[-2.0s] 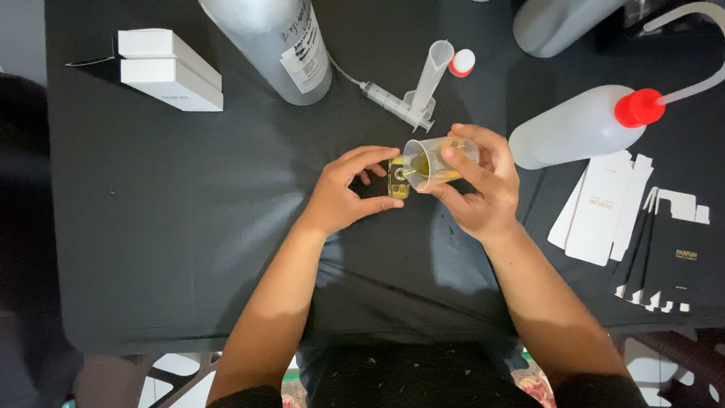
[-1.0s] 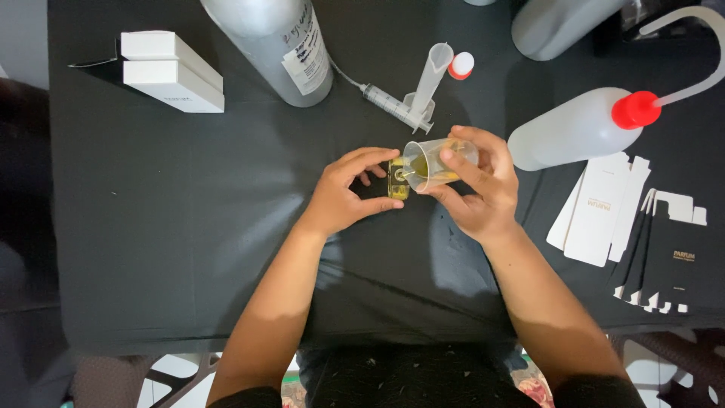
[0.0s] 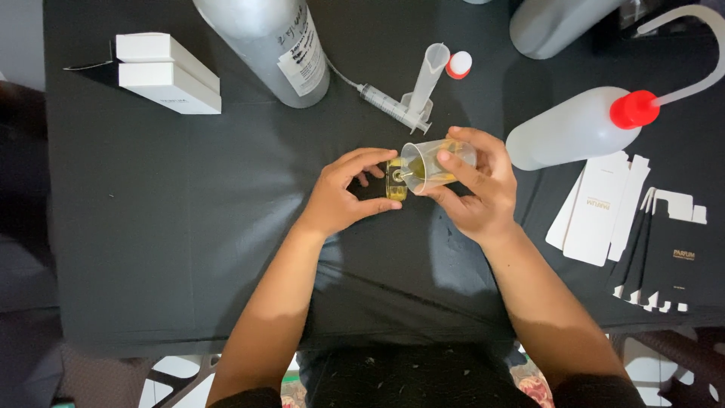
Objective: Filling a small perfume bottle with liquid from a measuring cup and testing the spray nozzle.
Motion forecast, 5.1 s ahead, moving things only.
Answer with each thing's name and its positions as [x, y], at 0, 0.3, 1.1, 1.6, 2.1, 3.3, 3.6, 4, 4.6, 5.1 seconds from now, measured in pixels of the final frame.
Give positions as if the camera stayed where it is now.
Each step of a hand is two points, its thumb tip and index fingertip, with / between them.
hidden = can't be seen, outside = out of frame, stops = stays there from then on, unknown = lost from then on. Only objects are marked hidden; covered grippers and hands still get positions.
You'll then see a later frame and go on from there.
left hand: [399, 206]/[394, 151] [399, 206]/[394, 151] [398, 224]/[391, 151] [398, 203]/[392, 154] [400, 208]/[394, 153] [397, 204]/[394, 152] stops

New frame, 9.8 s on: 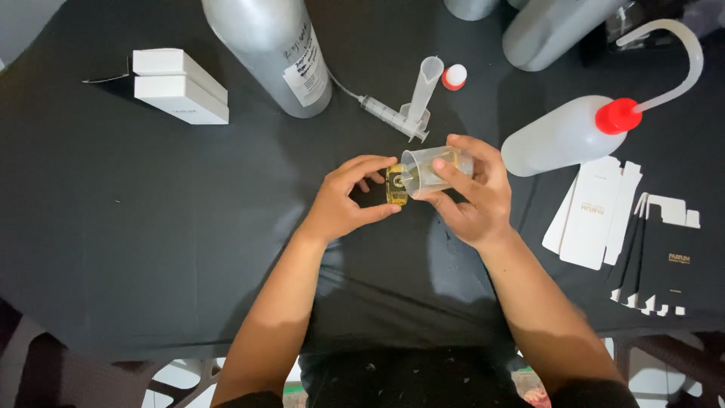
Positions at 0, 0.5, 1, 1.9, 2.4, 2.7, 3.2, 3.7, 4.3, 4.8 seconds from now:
left hand: [399, 208]/[394, 159] [398, 208]/[393, 158] [398, 209]/[393, 160] [399, 207]/[394, 157] [399, 208]/[393, 157] [397, 207]/[393, 159] [398, 206]/[397, 160] [400, 210]/[394, 154] [269, 143]/[317, 127] [408, 215]/[372, 159]
right hand: [416, 188]/[437, 157] [417, 188]/[435, 161] [419, 189]/[438, 160] [419, 189]/[434, 160] [417, 186]/[433, 159] [418, 187]/[432, 160] [423, 194]/[432, 171] [421, 190]/[432, 163] [421, 191]/[437, 163] [420, 191]/[437, 159]

